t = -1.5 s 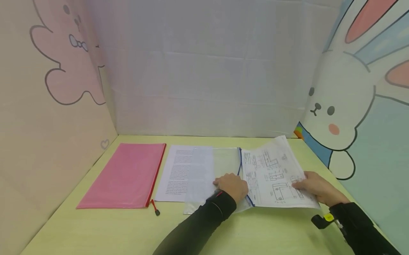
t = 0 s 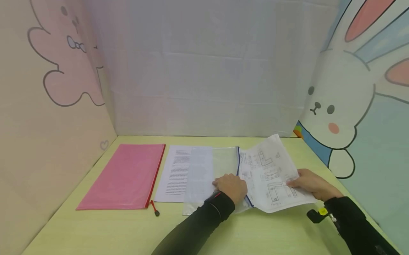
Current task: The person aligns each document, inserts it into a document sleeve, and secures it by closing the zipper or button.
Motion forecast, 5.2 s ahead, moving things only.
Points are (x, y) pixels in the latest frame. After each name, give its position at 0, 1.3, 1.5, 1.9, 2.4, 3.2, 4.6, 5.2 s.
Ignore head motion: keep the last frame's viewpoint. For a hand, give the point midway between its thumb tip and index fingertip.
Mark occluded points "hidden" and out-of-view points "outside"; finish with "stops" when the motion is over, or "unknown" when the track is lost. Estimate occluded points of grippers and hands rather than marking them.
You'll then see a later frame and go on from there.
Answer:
technical drawing sheets: (272, 175) (272, 178) (271, 178) (270, 177) (269, 178) (269, 177) (264, 180) (265, 180)

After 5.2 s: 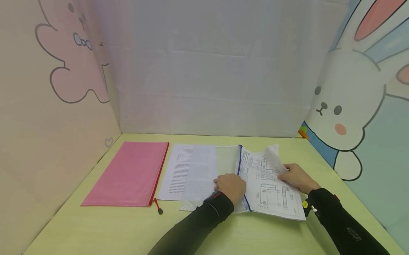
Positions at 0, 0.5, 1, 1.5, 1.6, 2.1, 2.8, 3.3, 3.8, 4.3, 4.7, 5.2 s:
technical drawing sheets: (268, 181) (270, 180) (271, 180) (270, 178) (270, 178) (270, 179) (267, 179) (268, 179) (263, 179) (263, 179) (261, 179) (255, 179)
left hand: (234, 183) (235, 185) (235, 185) (235, 180) (235, 179) (236, 176) (238, 175) (238, 174) (239, 176) (240, 179) stops
right hand: (279, 173) (281, 170) (281, 170) (280, 170) (280, 170) (280, 170) (276, 169) (277, 169) (270, 168) (269, 165) (269, 169) (261, 170)

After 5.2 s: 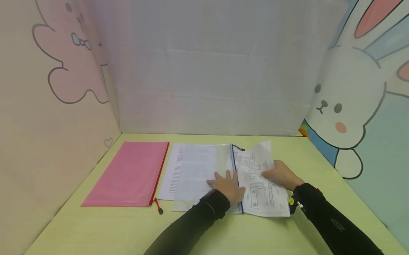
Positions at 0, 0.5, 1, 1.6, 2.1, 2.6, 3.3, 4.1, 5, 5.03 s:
technical drawing sheets: (255, 178) (256, 181) (257, 180) (252, 175) (255, 177) (258, 177) (252, 177) (256, 177) (243, 177) (244, 177)
right hand: (261, 169) (263, 170) (264, 167) (264, 164) (265, 169) (266, 169) (261, 167) (266, 169) (253, 166) (253, 166)

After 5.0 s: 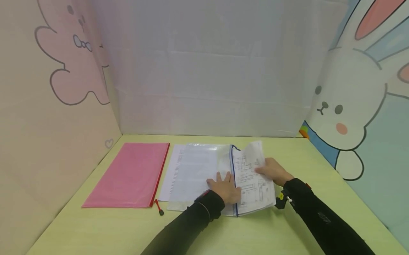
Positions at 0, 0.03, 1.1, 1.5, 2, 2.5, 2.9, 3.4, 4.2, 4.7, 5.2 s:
technical drawing sheets: (244, 178) (244, 179) (243, 179) (239, 178) (240, 181) (239, 180) (232, 179) (229, 181) (223, 180) (215, 179) (217, 179)
right hand: (254, 168) (253, 168) (254, 171) (248, 170) (252, 175) (253, 177) (246, 176) (248, 178) (244, 178) (238, 178) (242, 176)

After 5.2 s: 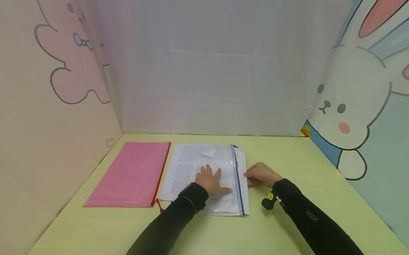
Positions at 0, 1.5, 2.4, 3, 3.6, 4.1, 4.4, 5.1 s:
technical drawing sheets: (218, 178) (212, 179) (211, 178) (214, 178) (215, 180) (214, 184) (214, 188) (214, 190)
clear document sleeve with blue zipper: (208, 178) (210, 178) (210, 177) (212, 177) (214, 179) (213, 184) (213, 188) (214, 190)
right hand: (243, 175) (238, 180) (236, 175) (239, 177) (238, 178) (243, 176) (244, 159) (241, 158)

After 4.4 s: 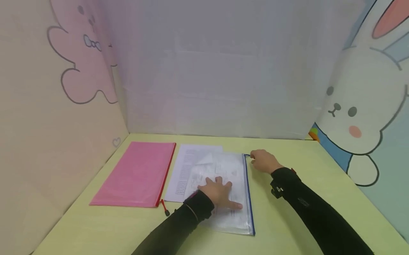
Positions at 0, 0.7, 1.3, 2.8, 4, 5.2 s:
left hand: (235, 196) (236, 192) (240, 190) stops
right hand: (250, 161) (246, 160) (247, 165) (248, 172) (248, 178) (248, 183)

